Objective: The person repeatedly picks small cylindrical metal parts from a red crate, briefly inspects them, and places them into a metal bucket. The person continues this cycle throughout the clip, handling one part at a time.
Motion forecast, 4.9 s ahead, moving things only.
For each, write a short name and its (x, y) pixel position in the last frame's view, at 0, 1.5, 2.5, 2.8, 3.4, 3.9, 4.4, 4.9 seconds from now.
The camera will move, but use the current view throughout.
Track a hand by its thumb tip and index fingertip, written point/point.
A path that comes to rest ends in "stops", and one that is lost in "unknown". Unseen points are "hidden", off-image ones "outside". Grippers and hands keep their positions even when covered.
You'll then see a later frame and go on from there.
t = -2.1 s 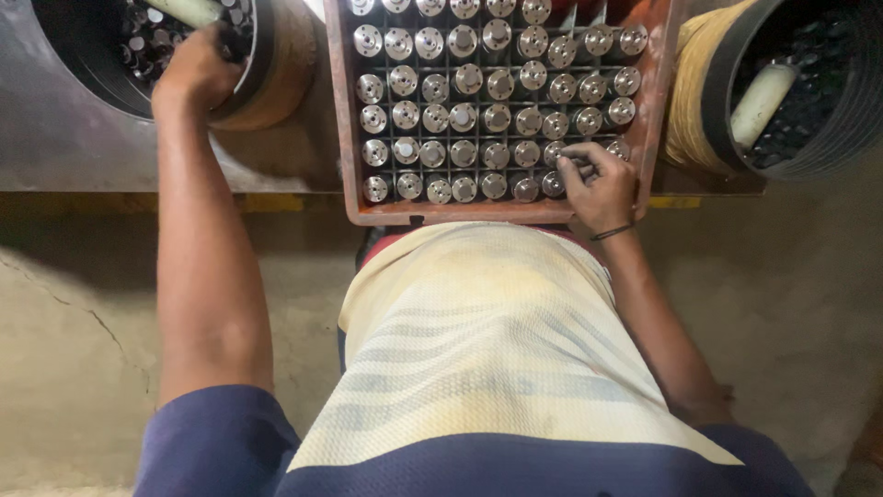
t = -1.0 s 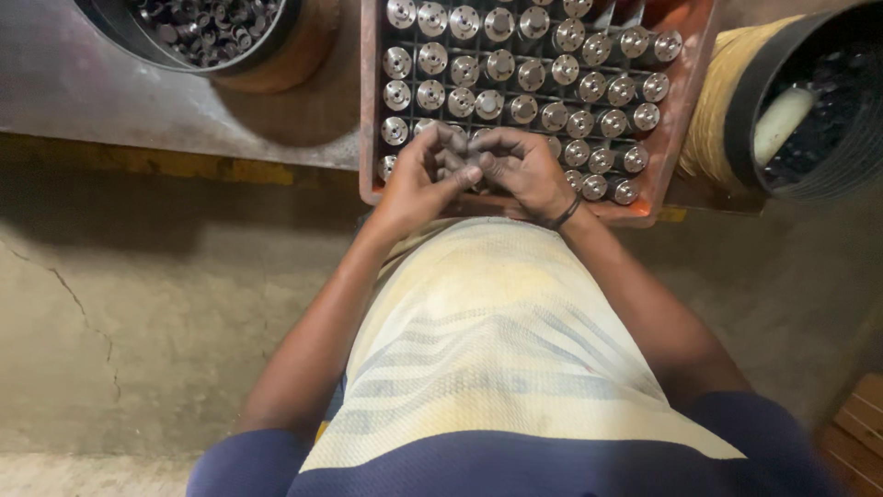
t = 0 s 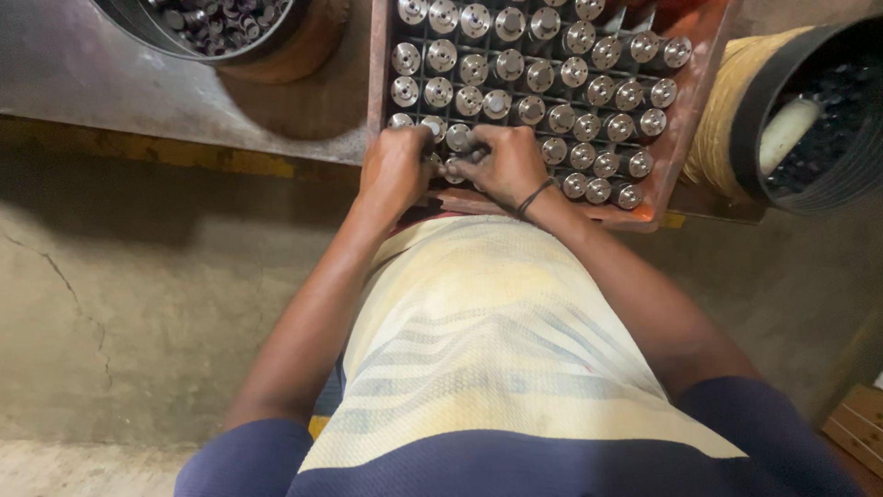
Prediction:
handful of small dark parts: (473, 153) (574, 174) (528, 152) (502, 115) (509, 100) (571, 162) (509, 155) (553, 151)
bunch of small metal caps: hidden (230, 8) (399, 96) (439, 139) (422, 101) (410, 75) (477, 168) (425, 87)
left hand: (433, 164)/(426, 148) (263, 31)/outside (412, 100)/(415, 99) (450, 128)/(449, 128) (435, 68)/(444, 59) (433, 84)/(427, 70) (487, 180)/(494, 157) (430, 92)/(429, 79)
right hand: (453, 167)/(468, 147) (557, 163)/(561, 142) (502, 152)/(496, 136) (473, 113)/(473, 104) (493, 116)/(497, 98) (550, 152)/(552, 141) (494, 170)/(488, 138) (534, 150)/(532, 132)

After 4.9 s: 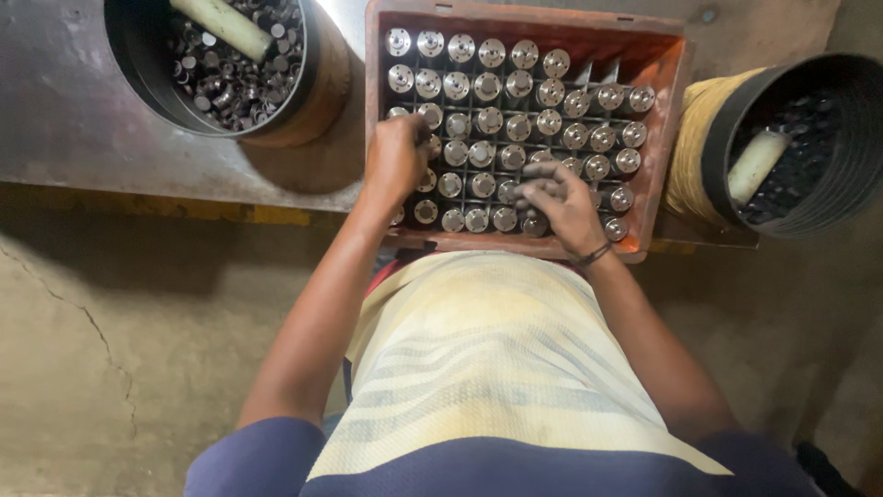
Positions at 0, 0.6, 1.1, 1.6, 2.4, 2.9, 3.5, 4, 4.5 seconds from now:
handful of small dark parts: (548, 189) (588, 203) (586, 220) (585, 221) (589, 222) (587, 216) (504, 140) (486, 67) (504, 79)
bunch of small metal caps: hidden hidden hidden (244, 89) (252, 88) (236, 74) (421, 126) (429, 73) (422, 56)
left hand: (428, 143)/(427, 132) (388, 104)/(375, 92) (272, 104)/(263, 83) (268, 107)/(260, 93) (273, 105)/(261, 86) (279, 75)/(274, 65) (445, 130)/(441, 120) (447, 75)/(427, 50) (443, 64)/(426, 49)
right hand: (529, 190)/(527, 173) (563, 194)/(566, 181) (572, 205)/(573, 197) (571, 206)/(573, 198) (574, 206)/(575, 199) (566, 201)/(565, 194) (479, 145)/(481, 131) (459, 77)/(473, 72) (484, 83)/(486, 68)

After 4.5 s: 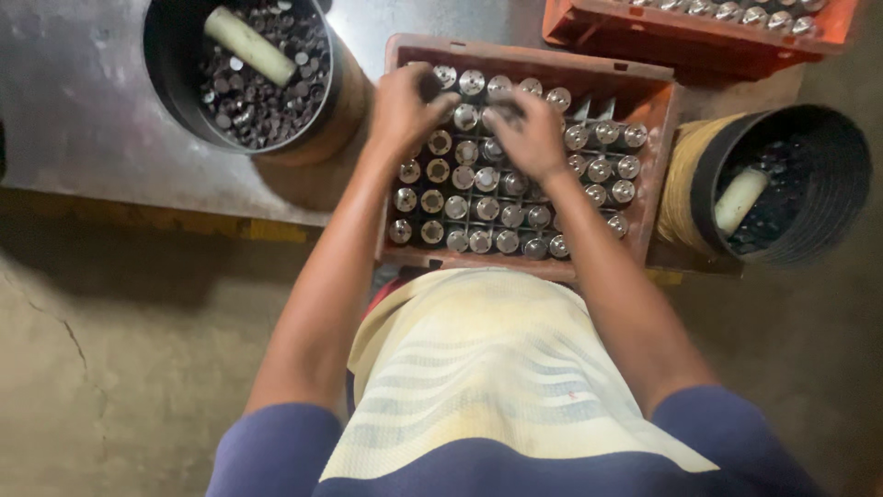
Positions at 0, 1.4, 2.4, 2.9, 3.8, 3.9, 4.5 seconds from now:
handful of small dark parts: (506, 112) (592, 246) (588, 166) (585, 151) (543, 172) (528, 185) (564, 130)
bunch of small metal caps: hidden (255, 89) (473, 194) (474, 197) (472, 200) (474, 200) (466, 192)
left hand: (450, 96)/(434, 82) (273, 88)/(266, 78) (490, 190)/(493, 188) (497, 197)/(499, 192) (495, 199)/(503, 197) (494, 201)/(502, 199) (487, 189)/(490, 187)
right hand: (487, 115)/(490, 101) (580, 232)/(583, 226) (561, 162)/(560, 151) (552, 145)/(560, 143) (529, 171)/(535, 165) (515, 182)/(516, 174) (544, 126)/(551, 124)

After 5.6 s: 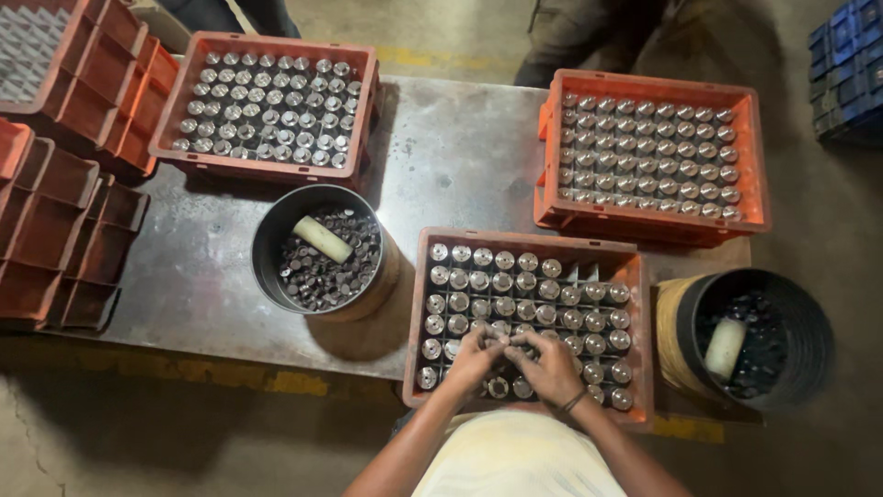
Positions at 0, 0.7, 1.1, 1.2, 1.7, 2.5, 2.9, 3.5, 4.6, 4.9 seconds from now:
handful of small dark parts: (526, 352) (532, 350) (537, 347) (538, 347) (571, 281) (585, 324) (593, 346) (595, 384) (598, 385) (575, 376)
bunch of small metal caps: (491, 341) (496, 343) (495, 343) (496, 347) (511, 267) hidden hidden hidden hidden hidden
bunch of small metal caps: hidden hidden hidden hidden hidden hidden hidden hidden (320, 254) (436, 313)
left hand: (507, 339)/(503, 339) (503, 342)/(501, 335) (509, 345)/(506, 331) (510, 346)/(508, 335) (523, 268)/(516, 263) (521, 295)/(524, 270) (444, 267)/(429, 246) (344, 287)/(337, 255) (335, 247)/(333, 241) (438, 301)/(445, 299)
right hand: (510, 353)/(511, 342) (518, 352)/(512, 355) (522, 343)/(514, 344) (523, 340)/(514, 341) (551, 271)/(555, 262) (537, 293)/(537, 261) (577, 338)/(584, 319) (582, 373)/(585, 363) (584, 375)/(584, 368) (555, 374)/(553, 356)

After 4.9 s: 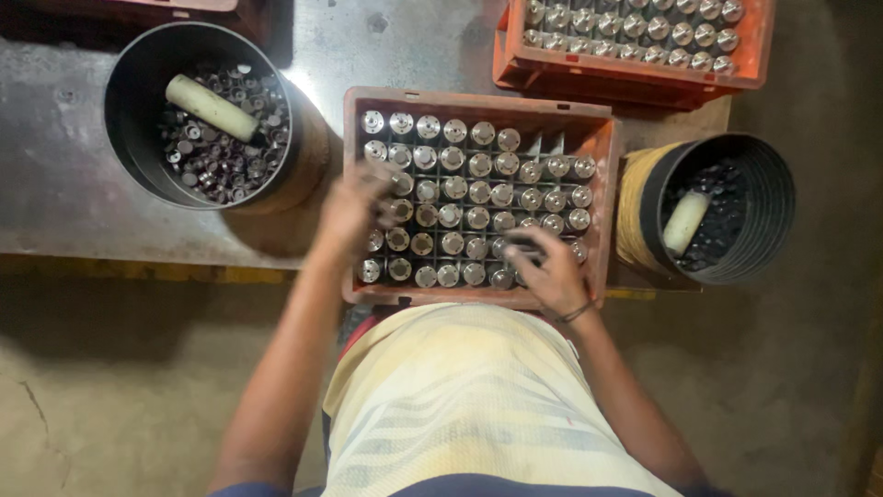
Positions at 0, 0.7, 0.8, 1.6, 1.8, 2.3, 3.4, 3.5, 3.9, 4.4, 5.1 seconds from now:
handful of small dark parts: (530, 254) (489, 241) (483, 230) (482, 114) (483, 122) (458, 166) (563, 286) (551, 283) (542, 290) (541, 292) (538, 284)
bunch of small metal caps: (382, 196) (448, 238) (443, 234) (427, 240) (426, 242) (424, 236) (368, 144) (357, 139) (346, 138) hidden hidden
left hand: (383, 182)/(392, 180) (451, 235)/(459, 228) (444, 230)/(450, 223) (425, 233)/(434, 218) (426, 229)/(436, 217) (429, 233)/(435, 221) (387, 142)/(385, 133) (378, 139)/(374, 135) (367, 141)/(349, 134) (367, 131)/(352, 127) (375, 132)/(354, 106)
right hand: (510, 253)/(509, 235) (471, 245)/(464, 234) (466, 239)/(459, 228) (452, 114)/(476, 120) (452, 116)/(465, 119) (435, 171)/(440, 167) (539, 267)/(549, 267) (535, 270)/(542, 271) (525, 273)/(533, 274) (524, 275)/(532, 277) (524, 267)/(530, 268)

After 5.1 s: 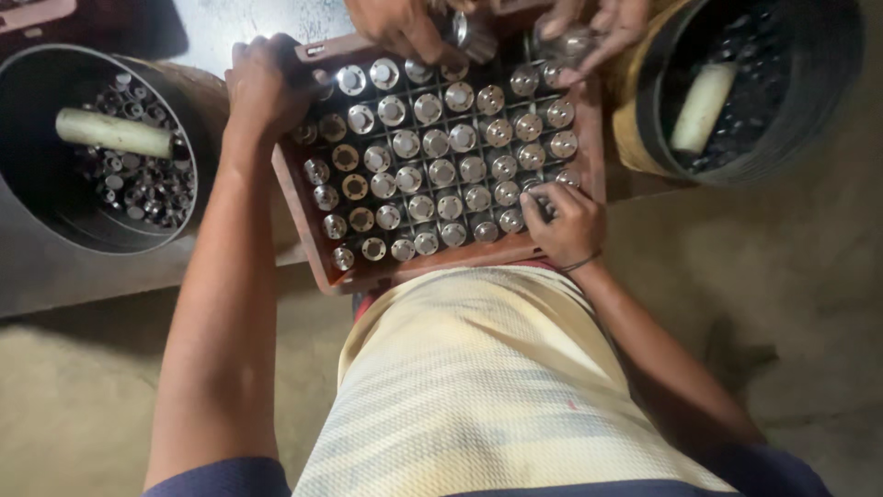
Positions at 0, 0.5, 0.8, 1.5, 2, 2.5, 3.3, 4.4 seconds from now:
handful of small dark parts: (545, 208) (547, 193) (549, 187) (554, 181) (559, 180) (562, 177) (552, 184) (429, 166)
bunch of small metal caps: hidden hidden hidden hidden hidden hidden (217, 153) (334, 184)
left hand: (327, 82)/(295, 58) (339, 76)/(309, 53) (346, 67)/(314, 47) (354, 54)/(321, 39) (299, 76)/(257, 35) (236, 155)/(195, 120) (242, 141)/(250, 140) (352, 173)/(343, 171)
right hand: (526, 194)/(533, 193) (530, 180)/(537, 179) (533, 174)/(540, 173) (538, 169)/(542, 167) (541, 169)/(548, 166) (542, 168)/(549, 165) (523, 179)/(525, 170) (408, 176)/(407, 167)

